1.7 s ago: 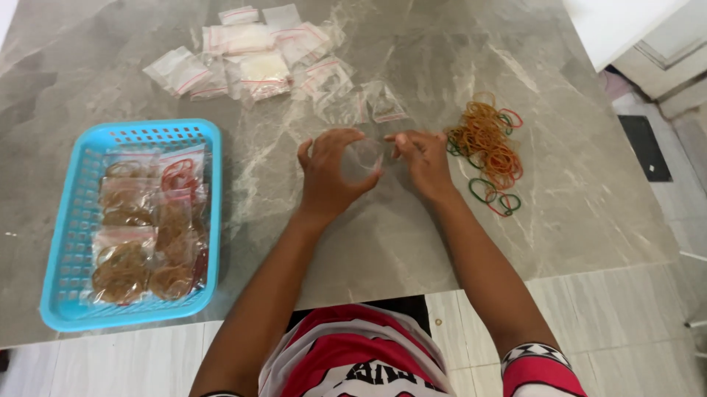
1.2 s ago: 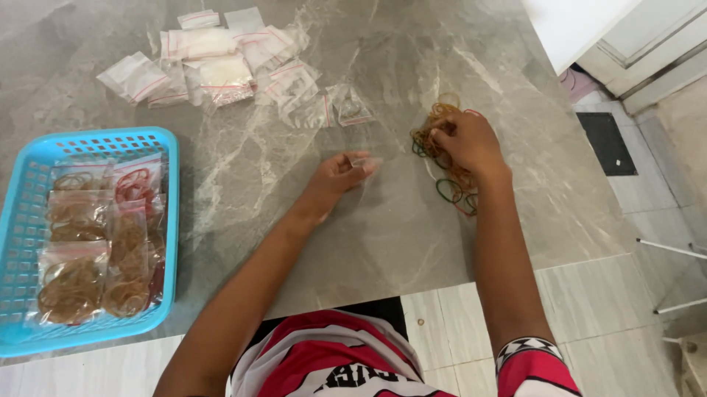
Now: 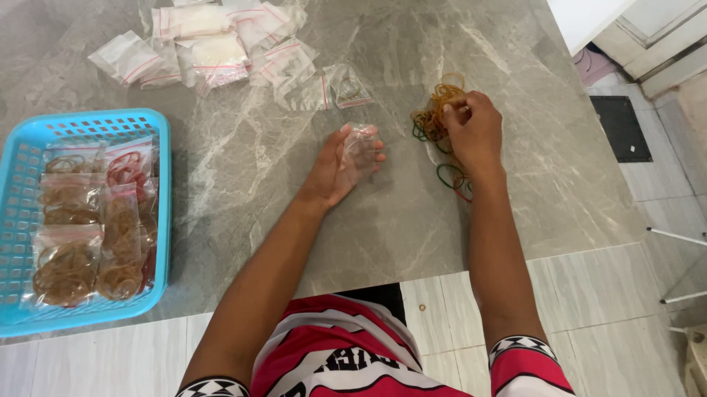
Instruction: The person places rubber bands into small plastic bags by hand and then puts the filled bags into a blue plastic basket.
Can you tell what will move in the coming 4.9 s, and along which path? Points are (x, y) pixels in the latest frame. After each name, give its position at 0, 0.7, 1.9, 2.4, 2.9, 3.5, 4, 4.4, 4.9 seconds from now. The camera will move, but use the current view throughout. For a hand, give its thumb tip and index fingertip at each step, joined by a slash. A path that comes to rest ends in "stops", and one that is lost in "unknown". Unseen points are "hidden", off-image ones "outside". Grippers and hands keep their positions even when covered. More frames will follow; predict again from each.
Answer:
small clear zip bag: (359, 149) (317, 142) (294, 157) (287, 152) (289, 154) (290, 153) (293, 155) stops
tan rubber band: (453, 105) (354, 132) (329, 145) (319, 162) (323, 172) (324, 175) (322, 176) (322, 176) (322, 166)
left hand: (345, 126)/(376, 132) (303, 125)/(329, 126) (281, 135)/(318, 131) (270, 132)/(307, 126) (271, 132)/(310, 128) (273, 132)/(311, 129) (277, 133)/(314, 131) (283, 136)/(320, 134) (282, 135)/(320, 132)
right hand: (445, 108)/(452, 104) (355, 135)/(354, 127) (342, 137)/(336, 128) (327, 157)/(321, 166) (328, 169)/(324, 178) (332, 173)/(330, 179) (322, 177)/(322, 183) (324, 180)/(324, 184) (324, 173)/(326, 175)

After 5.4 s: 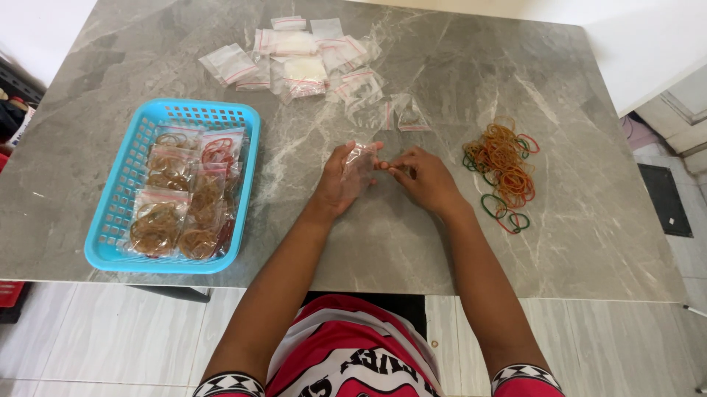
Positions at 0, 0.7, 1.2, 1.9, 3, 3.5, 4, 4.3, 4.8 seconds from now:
small clear zip bag: (357, 164) (358, 167) (368, 167) (382, 174) (388, 184) (395, 158) (383, 161) (379, 157) (377, 157)
tan rubber band: (384, 165) (394, 164) (418, 142) (391, 163) hidden hidden hidden hidden hidden
left hand: (352, 141)/(381, 142) (352, 142)/(381, 146) (362, 144)/(383, 150) (392, 172)/(393, 179) (398, 181)/(390, 191) (376, 149)/(396, 148) (387, 167)/(383, 171) (384, 161)/(381, 168) (378, 159)/(375, 163)
right hand: (390, 169)/(388, 166) (403, 163)/(404, 165) (416, 146)/(415, 145) (389, 169)/(385, 166) (386, 194)/(379, 193) (405, 151)/(397, 159) (401, 161)/(387, 162) (399, 164)/(390, 160) (393, 164)/(393, 155)

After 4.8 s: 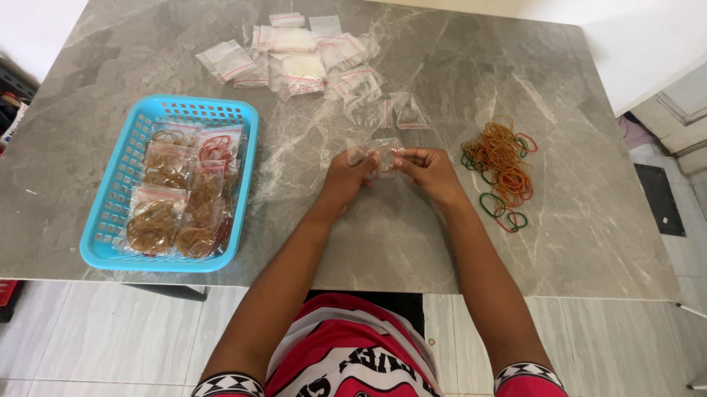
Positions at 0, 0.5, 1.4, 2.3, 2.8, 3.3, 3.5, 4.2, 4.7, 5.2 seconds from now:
right hand: (393, 162)/(393, 153) (394, 154)/(392, 148) (399, 152)/(396, 151) (404, 151)/(401, 149) (406, 148)/(404, 147) (408, 147)/(405, 146) stops

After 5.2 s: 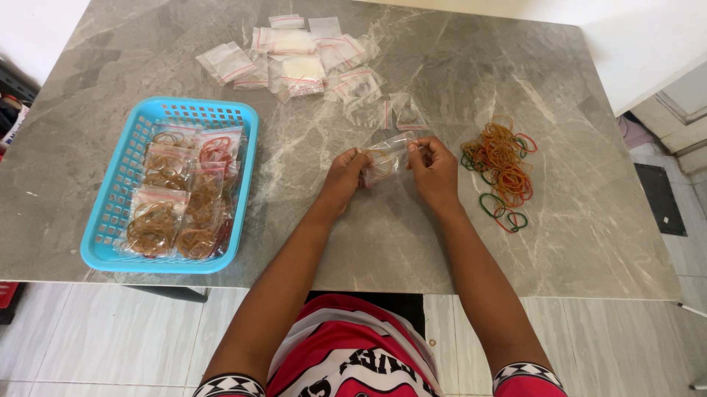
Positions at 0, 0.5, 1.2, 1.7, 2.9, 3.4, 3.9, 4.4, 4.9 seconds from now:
small clear zip bag: (387, 157) (389, 156) (380, 157) (385, 170) (416, 170) stops
tan rubber band: (381, 159) (381, 159) hidden hidden (410, 184) stops
left hand: (371, 159)/(369, 162) (370, 159)/(368, 164) (384, 167)/(367, 137) (398, 189)/(388, 146) (409, 140)/(438, 153) stops
right hand: (412, 146)/(409, 145) (414, 145)/(411, 145) (401, 151)/(398, 149) (391, 159)/(386, 159) (498, 150)/(498, 134) (492, 149)/(488, 140) (500, 148)/(504, 146) (502, 148)/(500, 143) (516, 133)/(518, 131)

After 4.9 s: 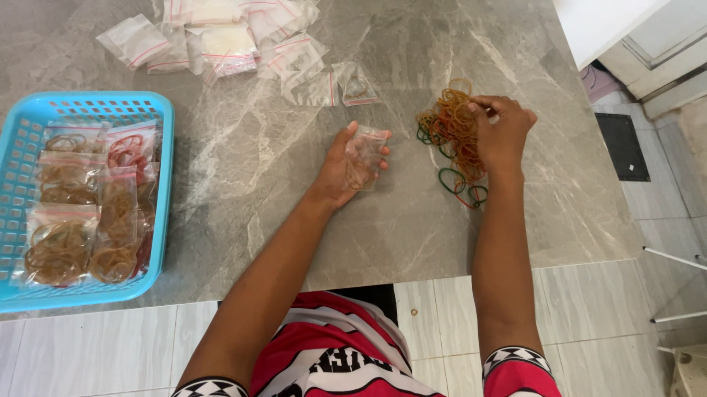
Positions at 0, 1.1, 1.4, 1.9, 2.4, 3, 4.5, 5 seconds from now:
small clear zip bag: (365, 158) (365, 157) (365, 157) (364, 159) (350, 148) (271, 149) (276, 148) (282, 152)
tan rubber band: (359, 174) (360, 172) (361, 173) (361, 171) (346, 164) (272, 163) (277, 161) (282, 165)
tan rubber band: hidden hidden hidden hidden (453, 113) (304, 134) (306, 156) (308, 158)
left hand: (351, 123)/(389, 135) (351, 122)/(389, 134) (352, 122)/(389, 133) (347, 123)/(388, 132) (328, 113)/(369, 119) (244, 113)/(293, 117) (246, 111)/(299, 114) (256, 114)/(305, 118)
right hand: (470, 103)/(471, 100) (461, 118)/(463, 115) (456, 126)/(456, 117) (468, 117)/(466, 113) (449, 110)/(447, 104) (307, 137)/(307, 129) (308, 161)/(307, 163) (306, 167)/(307, 165)

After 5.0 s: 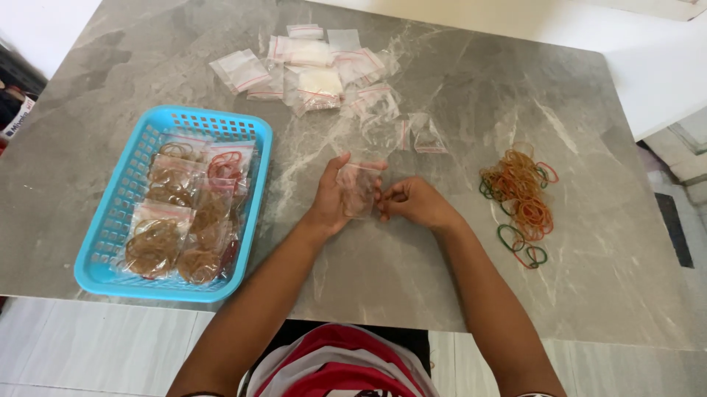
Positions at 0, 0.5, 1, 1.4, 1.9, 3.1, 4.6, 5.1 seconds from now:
small clear zip bag: (359, 191) (365, 190) (371, 191) (366, 188) (377, 191) (389, 201) (388, 189) (379, 191)
tan rubber band: (357, 203) (362, 204) (367, 205) (365, 201) (371, 203) hidden hidden hidden
tan rubber band: (380, 200) (399, 184) (404, 185) (429, 162) (410, 160) hidden hidden hidden
left hand: (344, 154)/(385, 164) (348, 153)/(389, 165) (354, 155)/(393, 172) (350, 154)/(387, 170) (372, 162)/(397, 178) (397, 181)/(396, 205) (387, 183)/(388, 174) (384, 181)/(383, 175)
right hand: (375, 207)/(375, 205) (398, 190)/(402, 188) (404, 191)/(408, 191) (430, 170)/(432, 170) (409, 170)/(410, 162) (382, 219)/(386, 222) (389, 186)/(381, 176) (391, 184)/(388, 177)

